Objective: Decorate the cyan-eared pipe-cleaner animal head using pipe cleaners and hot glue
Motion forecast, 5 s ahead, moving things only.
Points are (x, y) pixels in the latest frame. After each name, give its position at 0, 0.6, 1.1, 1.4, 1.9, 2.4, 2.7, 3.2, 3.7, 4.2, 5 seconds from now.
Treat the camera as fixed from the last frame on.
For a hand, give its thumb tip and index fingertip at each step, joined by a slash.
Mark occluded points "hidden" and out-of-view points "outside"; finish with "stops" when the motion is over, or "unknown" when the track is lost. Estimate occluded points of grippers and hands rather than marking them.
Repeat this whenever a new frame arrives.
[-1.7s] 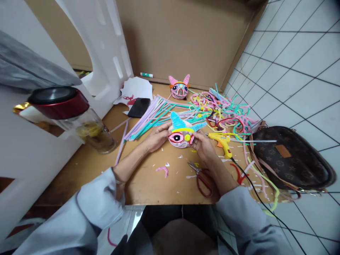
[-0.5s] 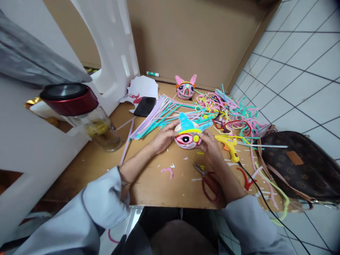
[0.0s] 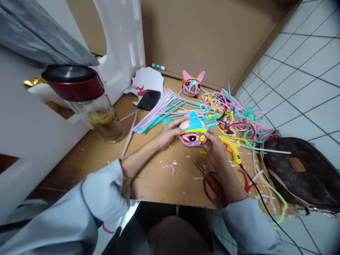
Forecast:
right hand: (204, 134)/(205, 132) (202, 133)/(205, 133) (198, 134)/(203, 130) (196, 136)/(202, 130) (198, 135)/(204, 129) (202, 135)/(206, 129) (201, 135)/(205, 129) (201, 136)/(205, 129) (199, 136)/(203, 129) stops

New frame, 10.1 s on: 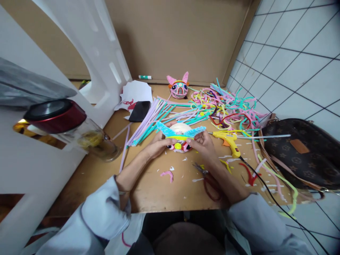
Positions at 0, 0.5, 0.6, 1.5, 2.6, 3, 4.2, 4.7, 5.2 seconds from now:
left hand: (178, 142)/(181, 123) (178, 141)/(180, 124) (179, 141)/(180, 124) (175, 136)/(182, 124) (176, 140)/(184, 127) (175, 141)/(184, 126) (175, 140)/(183, 128) (173, 139)/(180, 129) (173, 136)/(180, 126)
right hand: (185, 139)/(195, 135) (182, 140)/(195, 135) (182, 140)/(195, 135) (184, 140)/(195, 136) (192, 134)/(198, 130) (192, 134)/(198, 130) (191, 134)/(199, 132) (194, 132)/(198, 131) (194, 137)/(198, 130)

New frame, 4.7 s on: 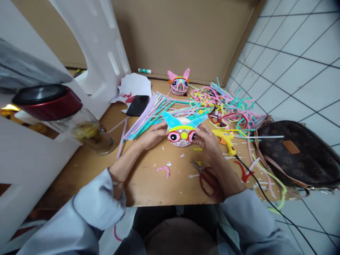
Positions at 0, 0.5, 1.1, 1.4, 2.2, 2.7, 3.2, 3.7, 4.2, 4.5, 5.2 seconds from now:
cyan-eared pipe-cleaner animal head: (181, 133) (179, 133) (179, 134) (180, 135) (179, 124) stops
right hand: (193, 129)/(197, 128) (193, 134)/(196, 127) (191, 136)/(197, 130) (188, 135)/(197, 133) (193, 126)/(197, 119) (191, 125)/(196, 119) (201, 124)/(202, 122) (202, 126)/(202, 135) (193, 131)/(194, 135) (194, 131)/(193, 138) (196, 130)/(195, 134)

